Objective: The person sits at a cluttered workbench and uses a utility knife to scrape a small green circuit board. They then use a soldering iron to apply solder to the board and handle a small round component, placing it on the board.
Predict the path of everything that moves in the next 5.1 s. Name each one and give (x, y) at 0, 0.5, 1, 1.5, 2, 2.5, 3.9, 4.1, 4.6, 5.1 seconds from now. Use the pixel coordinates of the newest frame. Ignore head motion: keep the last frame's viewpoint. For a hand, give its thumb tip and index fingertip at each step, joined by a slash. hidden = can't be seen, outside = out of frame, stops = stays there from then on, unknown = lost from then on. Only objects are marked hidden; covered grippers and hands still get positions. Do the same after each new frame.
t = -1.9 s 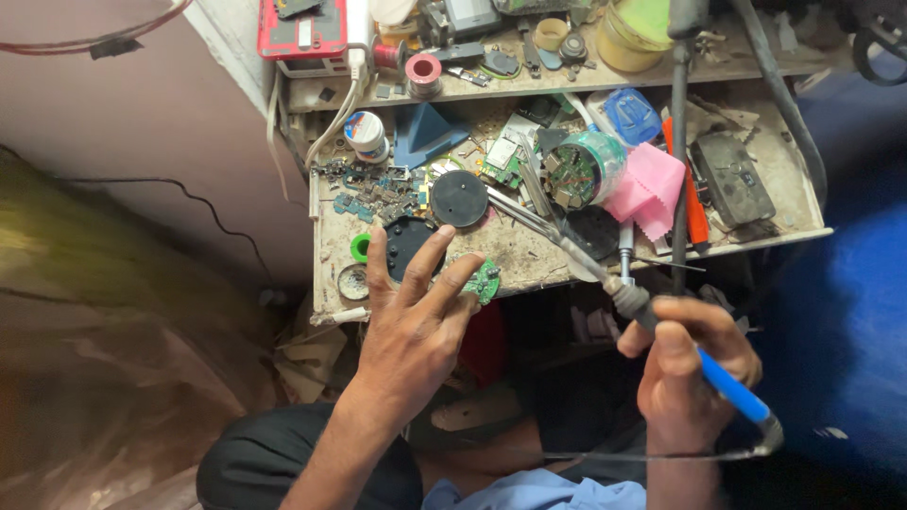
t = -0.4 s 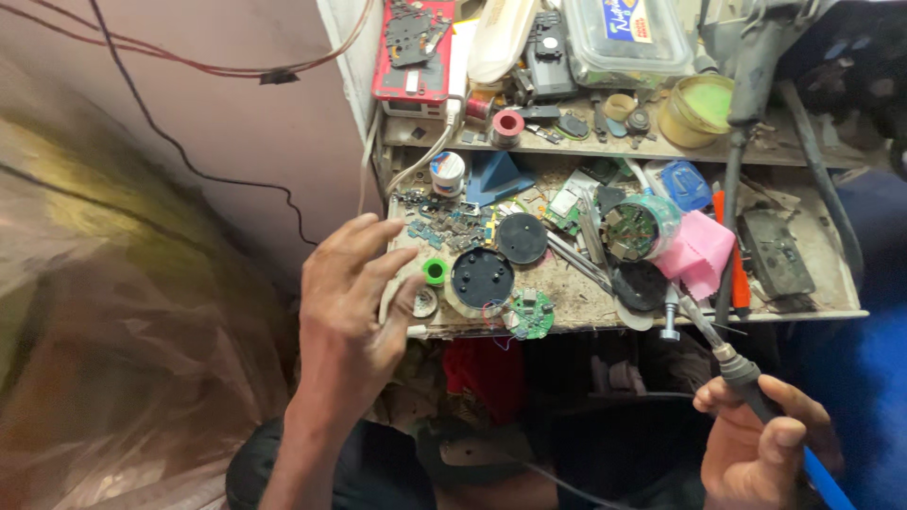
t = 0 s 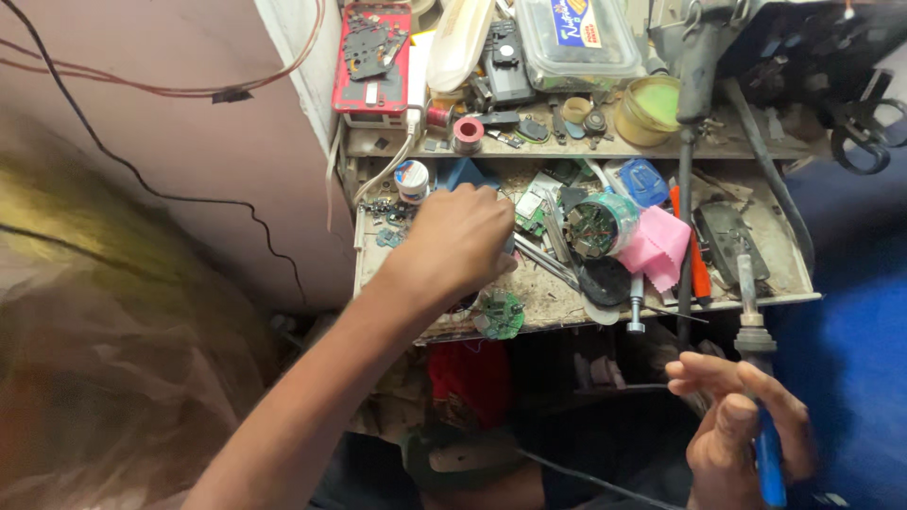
blue-handled soldering iron: (757, 363) (765, 382) (758, 385) (765, 388) (769, 376) (771, 384) (639, 270) (661, 297) (617, 345) (737, 373)
flat black round lid: (493, 242) (497, 244) (508, 210) (522, 221) stops
green solder spool: (402, 277) (402, 277) (402, 277) (402, 277) (403, 275) (362, 239) (524, 372) (526, 367) (546, 376) (560, 314)
left hand: (504, 265)/(487, 237) (478, 268)/(478, 225) (495, 241)/(489, 188) (490, 221)/(477, 157) (408, 297)/(411, 251) (381, 250)/(364, 222) (550, 379)/(540, 360) (550, 375)/(543, 352) (570, 393)/(558, 359) (563, 332)/(571, 307)
right hand: (740, 411)/(746, 371) (756, 430)/(750, 398) (749, 437)/(742, 402) (754, 437)/(751, 400) (762, 428)/(753, 393) (769, 437)/(757, 403) (594, 293)/(614, 270) (607, 315)/(631, 299) (579, 372)/(601, 356) (734, 426)/(737, 367)

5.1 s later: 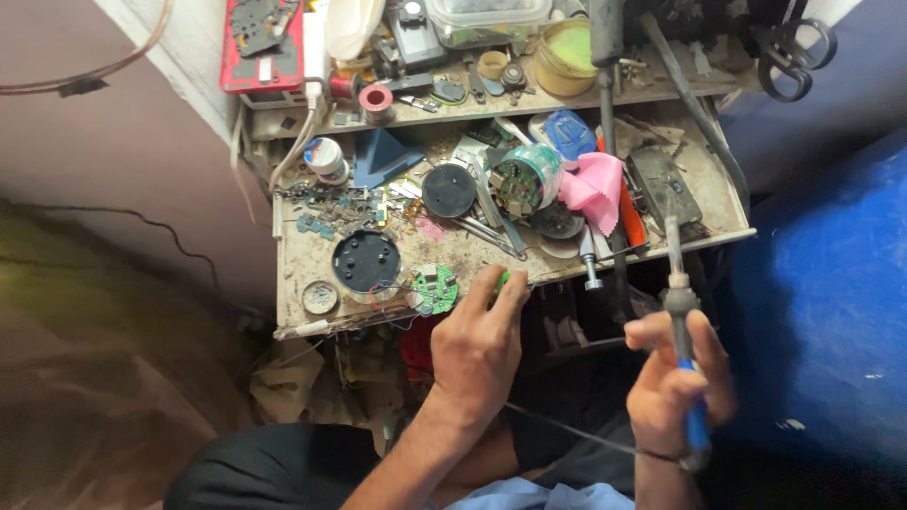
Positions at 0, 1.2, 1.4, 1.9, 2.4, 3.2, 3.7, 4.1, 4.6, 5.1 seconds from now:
blue-handled soldering iron: (682, 319) (591, 336) (588, 335) (586, 335) (608, 342) (647, 356) (637, 363) (629, 364) (615, 365) (588, 366)
green solder spool: (503, 282) (507, 269) (507, 270) (508, 270) (506, 273) (291, 235) stops
left hand: (515, 300)/(519, 273) (507, 296)/(519, 263) (508, 297)/(520, 265) (509, 297)/(521, 265) (506, 299)/(519, 264) (311, 244)/(287, 203) (417, 311)/(429, 277) (426, 329)/(435, 294) (425, 343)/(436, 309) (424, 341)/(438, 311)
right hand: (681, 372)/(682, 313) (575, 342)/(589, 317) (570, 344)/(583, 318) (572, 341)/(580, 316) (601, 343)/(613, 325) (657, 366)/(652, 344) (646, 378)/(640, 351) (638, 377)/(632, 351) (620, 376)/(617, 351) (590, 378)/(590, 350)

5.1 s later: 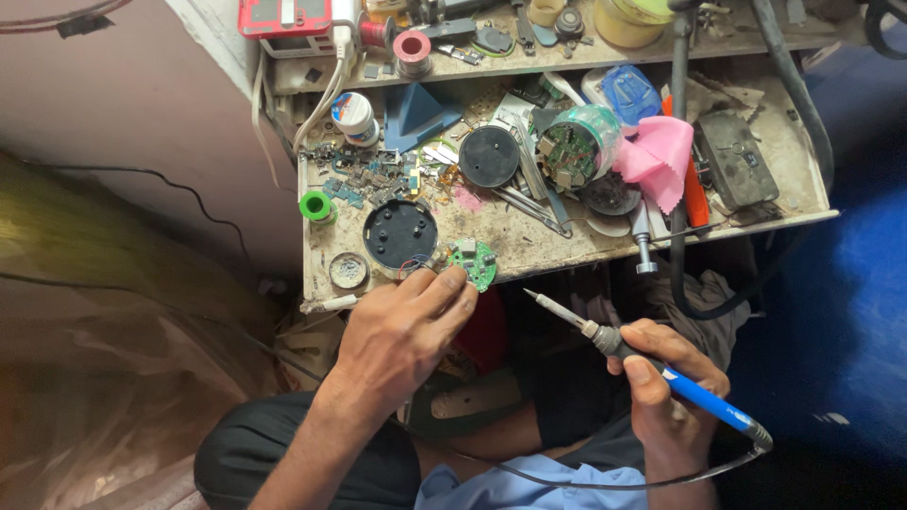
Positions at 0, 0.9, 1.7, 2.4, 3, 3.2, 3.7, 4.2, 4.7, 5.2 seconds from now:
blue-handled soldering iron: (624, 350) (540, 301) (533, 281) (519, 270) (582, 322) (591, 337) (580, 334) (575, 333) (577, 336) (586, 337)
right hand: (626, 363)/(626, 333) (498, 322)/(517, 304) (496, 298)/(510, 283) (486, 291)/(501, 276) (583, 364)/(578, 308) (602, 353)/(586, 319) (585, 345)/(573, 320) (579, 344)/(570, 318) (584, 345)/(572, 321) (592, 347)/(581, 322)

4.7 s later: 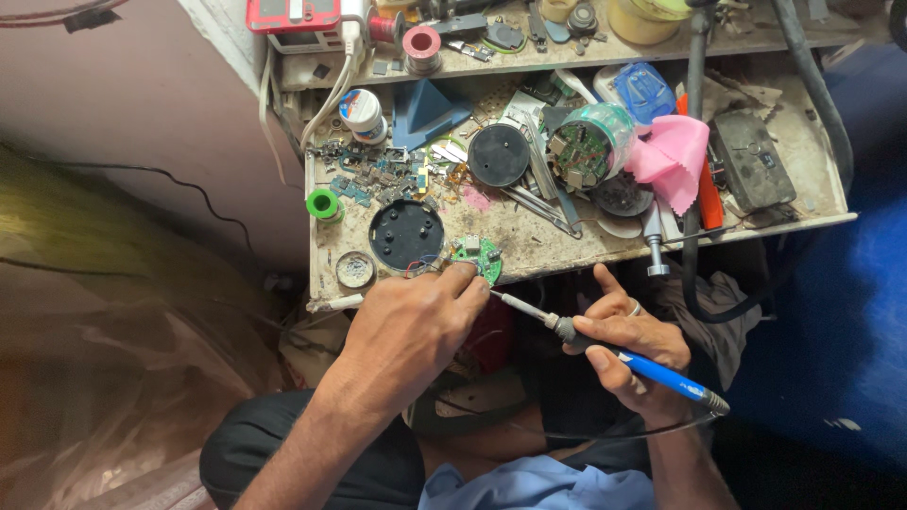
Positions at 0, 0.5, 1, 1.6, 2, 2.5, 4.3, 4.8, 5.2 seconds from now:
blue-handled soldering iron: (584, 337) (593, 338) (598, 339) (605, 337) (628, 332) (456, 363) hidden hidden hidden
left hand: (464, 312)/(469, 296) (461, 310)/(468, 292) (461, 311)/(469, 294) (457, 308)/(465, 290) (435, 345)/(451, 305) outside/(489, 494) unknown
right hand: (591, 347)/(580, 322) (600, 349)/(588, 323) (604, 350)/(592, 323) (612, 350)/(601, 323) (634, 354)/(627, 321) (460, 395)/(436, 374) unknown

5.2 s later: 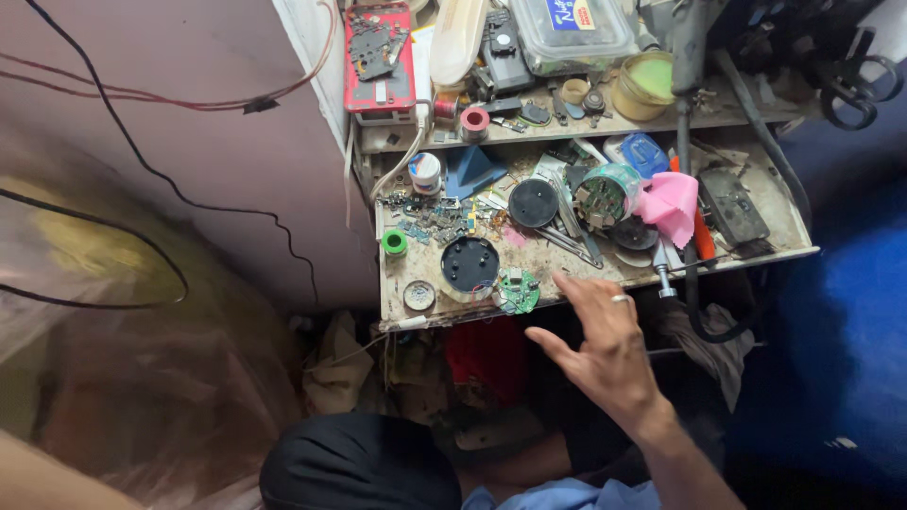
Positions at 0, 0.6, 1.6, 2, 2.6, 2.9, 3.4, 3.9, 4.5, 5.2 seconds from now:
round green circuit board with yellow back: (517, 292) (517, 292) (538, 262) (529, 238) (515, 232) (516, 229) (515, 236) (513, 241) (511, 249) (517, 259)
right hand: (537, 337)/(562, 279) (516, 310)/(554, 240) (523, 284)/(556, 216) (520, 260)/(529, 206) (516, 248)/(506, 217) (514, 239)/(510, 223) (517, 241)/(507, 222) (531, 234)/(513, 219) (535, 237)/(518, 222) (536, 239)/(516, 231)

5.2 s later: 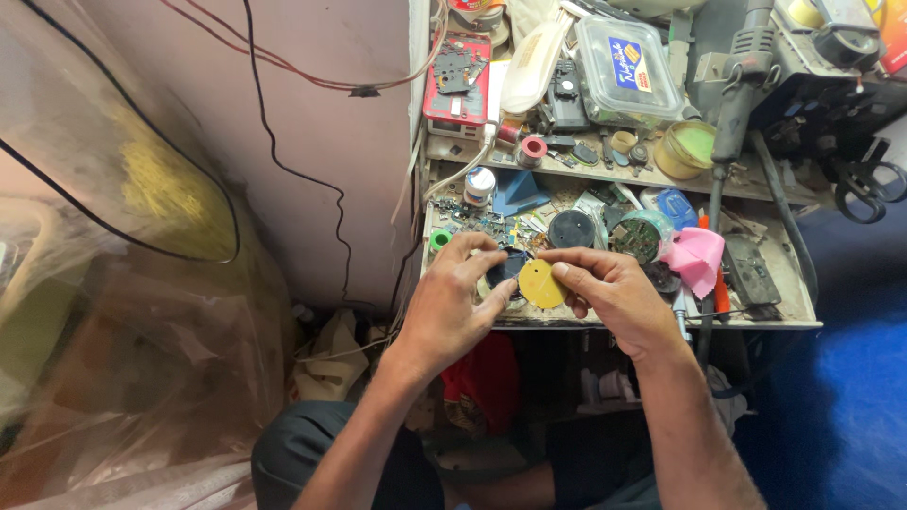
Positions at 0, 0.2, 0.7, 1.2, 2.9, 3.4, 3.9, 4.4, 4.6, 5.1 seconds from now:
round green circuit board with yellow back: (541, 282) (545, 280) (539, 280) (532, 272) (508, 276) (509, 276) (515, 277) (520, 282) (533, 275) (540, 266)
left hand: (512, 286)/(503, 254) (509, 289)/(498, 257) (505, 295)/(500, 260) (496, 282)/(491, 250) (515, 309)/(496, 230) (513, 309)/(485, 220) (518, 309)/(493, 223) (521, 320)/(490, 241) (510, 321)/(468, 247) (514, 319)/(485, 253)
right hand: (559, 268)/(539, 258) (560, 267)/(541, 258) (557, 266)/(540, 259) (555, 262)/(548, 261) outside unknown

